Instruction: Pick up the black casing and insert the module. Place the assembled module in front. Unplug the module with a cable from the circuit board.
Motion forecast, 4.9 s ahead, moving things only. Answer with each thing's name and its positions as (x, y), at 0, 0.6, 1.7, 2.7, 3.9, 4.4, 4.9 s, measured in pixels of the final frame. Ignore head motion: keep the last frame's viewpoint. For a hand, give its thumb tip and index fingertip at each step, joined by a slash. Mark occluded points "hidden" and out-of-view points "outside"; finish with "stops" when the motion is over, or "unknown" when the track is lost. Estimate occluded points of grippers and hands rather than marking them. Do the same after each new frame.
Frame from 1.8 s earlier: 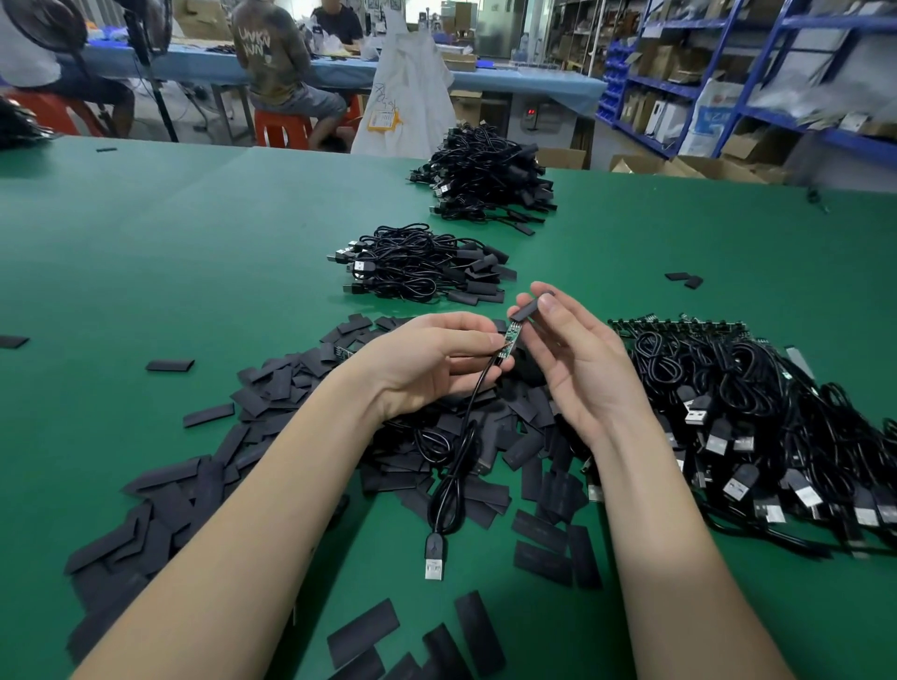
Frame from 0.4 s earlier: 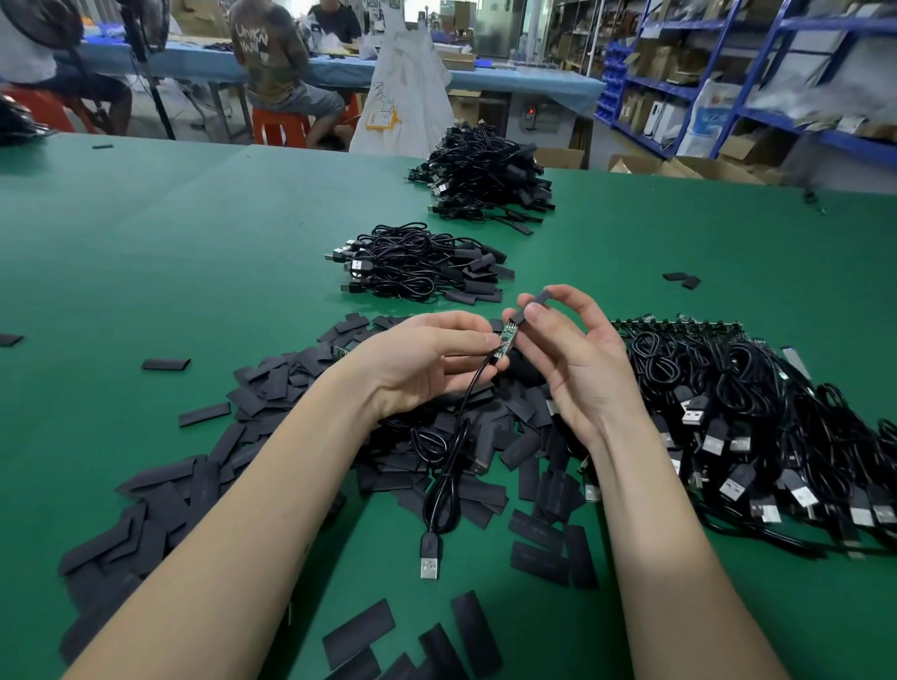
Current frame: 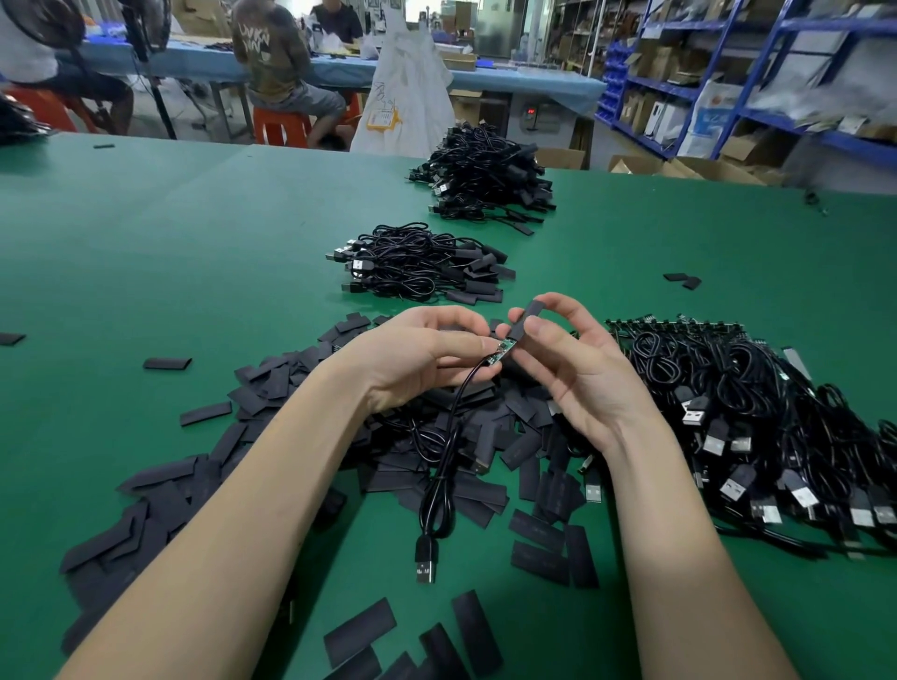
black USB cable with circuit module: (446, 463) (461, 437) (466, 429) (418, 258) hidden hidden hidden
black USB cable with circuit module: hidden hidden hidden hidden hidden (326, 441) (354, 418)
left hand: (497, 351)/(491, 335) (494, 352)/(490, 333) (504, 336)/(488, 342) (453, 206)/(455, 211) (371, 293)/(374, 311) (381, 338)/(394, 332) (426, 328)/(428, 325)
right hand: (528, 325)/(535, 301) (524, 309)/(544, 297) (508, 319)/(519, 294) (565, 300)/(536, 303) (422, 387)/(429, 368) (389, 431)/(392, 439) (424, 341)/(426, 337)

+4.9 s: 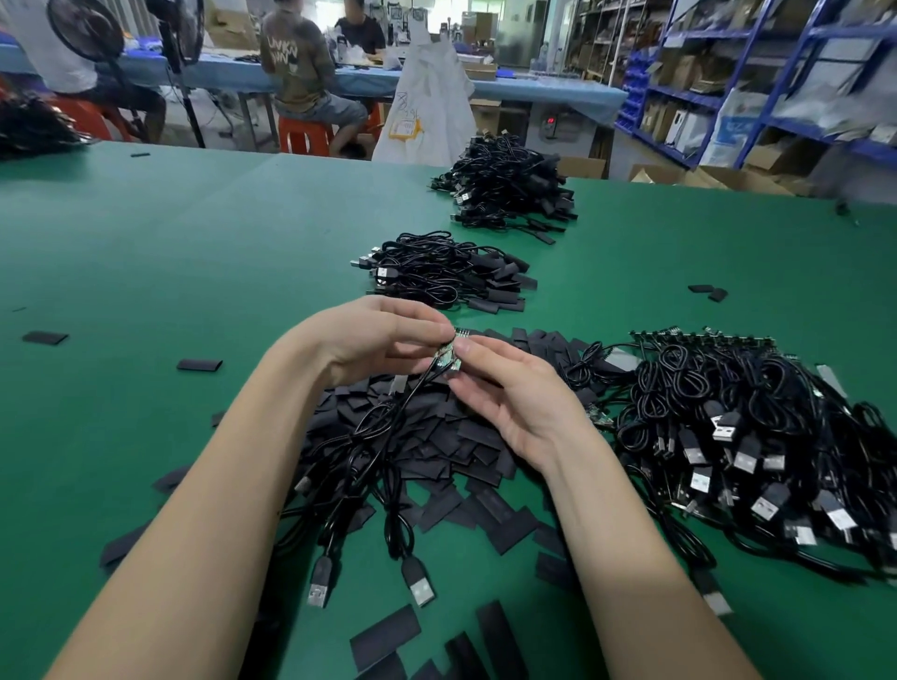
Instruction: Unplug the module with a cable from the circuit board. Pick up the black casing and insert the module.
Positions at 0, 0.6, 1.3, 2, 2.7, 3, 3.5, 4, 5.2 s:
black USB cable with circuit module: (381, 423) (395, 425) (452, 389) (463, 399) (465, 403) (464, 403) (429, 399) (381, 387) (375, 400)
small bunch of USB cables on joined modules: (341, 470) (351, 480) (344, 477) (345, 479) (323, 448) (330, 448) hidden hidden hidden
left hand: (453, 337)/(455, 334) (456, 319)/(461, 316) (397, 337)/(385, 322) (461, 378)/(434, 363) (404, 378)/(402, 364) (391, 390)/(396, 372) (502, 339)/(500, 332) (431, 311)/(437, 298) (450, 324)/(452, 320)
right hand: (451, 349)/(453, 345) (466, 336)/(462, 330) (528, 317)/(530, 316) (537, 328)/(537, 328) (540, 330)/(544, 329) (537, 333)/(542, 333) (531, 314)/(522, 318) (430, 353)/(436, 340) (468, 367)/(480, 366)

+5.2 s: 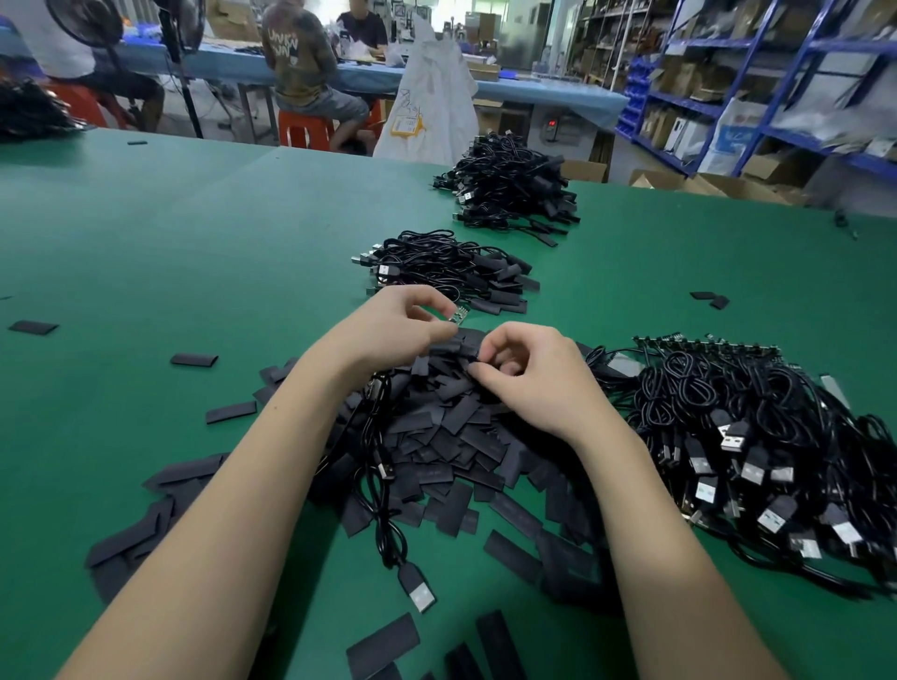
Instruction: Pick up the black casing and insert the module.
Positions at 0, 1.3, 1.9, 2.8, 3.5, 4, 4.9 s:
black USB cable with circuit module: (376, 400) (378, 404) (378, 406) (385, 411) (412, 423) (427, 423) (444, 402)
flat black casing: hidden hidden (470, 402) (529, 346) (556, 321) (561, 316) (545, 323)
left hand: (453, 325)/(456, 320) (469, 336)/(472, 331) (464, 334)/(466, 330) (495, 349)/(495, 341) (521, 364)/(524, 357) (530, 361)/(528, 353) (516, 352)/(514, 339)
right hand: (471, 369)/(484, 368) (456, 397)/(440, 379) (464, 407)/(452, 396) (524, 350)/(529, 338) (561, 320)/(561, 315) (562, 318)/(561, 308) (544, 325)/(542, 322)

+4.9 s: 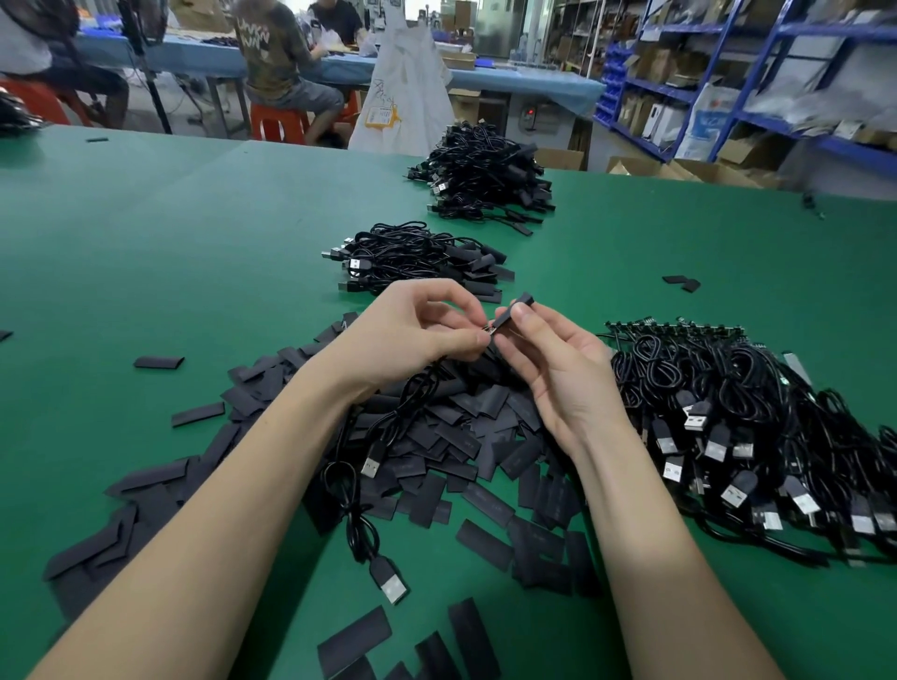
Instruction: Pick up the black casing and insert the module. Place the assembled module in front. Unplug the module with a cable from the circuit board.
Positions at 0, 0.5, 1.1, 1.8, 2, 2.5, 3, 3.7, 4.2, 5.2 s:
black USB cable with circuit module: (413, 394) (423, 393) (423, 393) (427, 391) (429, 388) (458, 332) (443, 248) hidden hidden hidden
flat black casing: (513, 311) (519, 307) (514, 309) (511, 311) (511, 312) (512, 234) hidden hidden hidden hidden
black USB cable with circuit module: (346, 498) (346, 498) (346, 498) (346, 498) (346, 498) (346, 498) (346, 498) (346, 498) (346, 498) (393, 456)
left hand: (484, 341)/(482, 328) (495, 330)/(485, 324) (491, 332)/(489, 321) (492, 328)/(485, 323) (498, 332)/(486, 321) (473, 284)/(471, 295) (457, 205)/(460, 211) (445, 250)/(445, 235) (388, 264)/(399, 274) (408, 313)/(408, 316)
right hand: (513, 313)/(510, 310) (519, 307)/(513, 305) (514, 309)/(511, 310) (508, 309)/(517, 287) (513, 308)/(518, 291) (561, 288)/(553, 285) (554, 304)/(538, 303) (533, 312)/(519, 312) (336, 401)/(354, 366) (421, 351)/(421, 348)

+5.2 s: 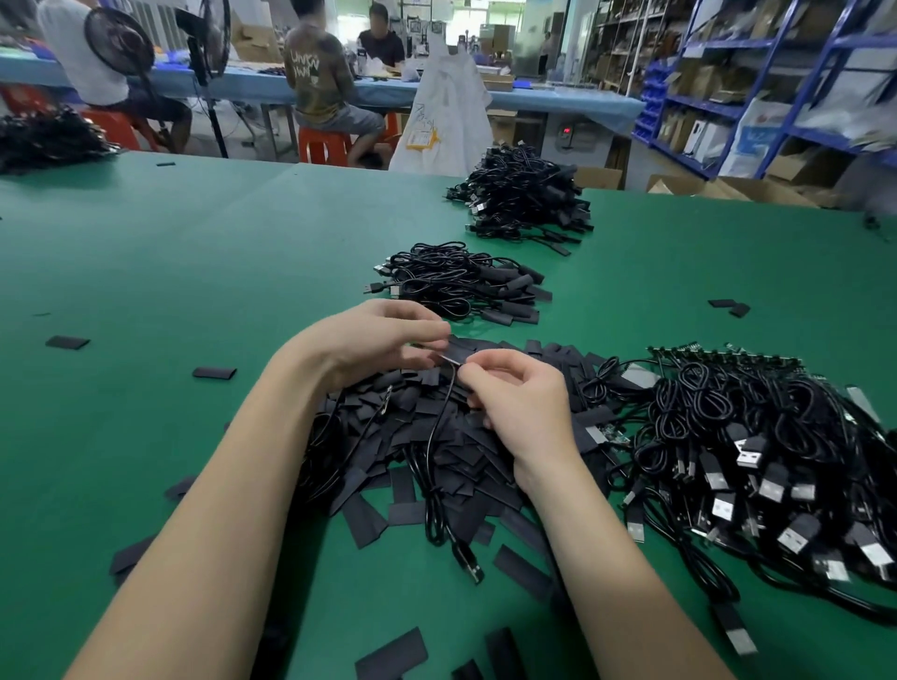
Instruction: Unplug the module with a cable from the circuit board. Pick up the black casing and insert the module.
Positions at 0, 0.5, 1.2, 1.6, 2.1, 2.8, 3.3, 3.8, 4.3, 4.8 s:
black USB cable with circuit module: (433, 477) (431, 474) (425, 474) (433, 471) (439, 469) (439, 467) (445, 464) (446, 463) (446, 461) (456, 449)
flat black casing: hidden hidden (481, 354) (490, 363) (511, 364) (544, 350) (555, 345) (554, 346) (549, 355) (559, 348)
left hand: (449, 334)/(448, 336) (426, 345)/(431, 326) (450, 357)/(454, 331) (483, 377)/(490, 350) (495, 381)/(500, 352) (512, 380)/(508, 349) (524, 380)/(519, 347) (523, 380)/(519, 346) (531, 379)/(521, 346) (511, 384)/(513, 372)
right hand: (460, 372)/(461, 369) (418, 372)/(410, 346) (482, 363)/(475, 349) (487, 384)/(490, 361) (508, 379)/(509, 357) (537, 355)/(536, 337) (556, 349)/(549, 338) (552, 351)/(549, 341) (548, 357)/(540, 350) (559, 348)/(553, 345)

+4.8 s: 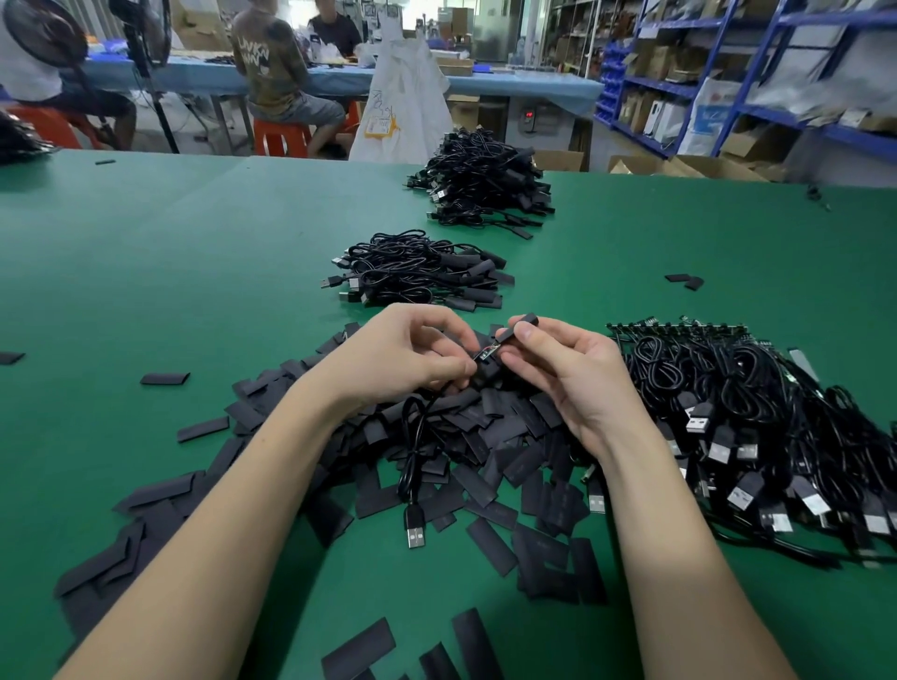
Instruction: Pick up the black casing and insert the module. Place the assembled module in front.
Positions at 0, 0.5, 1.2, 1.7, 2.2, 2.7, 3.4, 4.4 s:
black USB cable with circuit module: (413, 437) (418, 432) (418, 427) (420, 421) (433, 418) (382, 340) (430, 266) hidden
row of circuit boards with black cables: (684, 395) (684, 395) (684, 395) (684, 395) (684, 395) (684, 395) (684, 395) (661, 381)
left hand: (470, 369)/(472, 356) (483, 361)/(476, 350) (487, 352)/(489, 341) (490, 345)/(480, 339) (486, 357)/(471, 356) (452, 281)/(449, 299) (444, 252)/(443, 242) (619, 295)/(611, 288)
right hand: (516, 330)/(510, 327) (516, 329)/(508, 327) (514, 329)/(503, 329) (509, 321)/(512, 297) (511, 321)/(510, 306) (537, 302)/(523, 303) (543, 308)/(528, 308) (681, 321)/(697, 303)

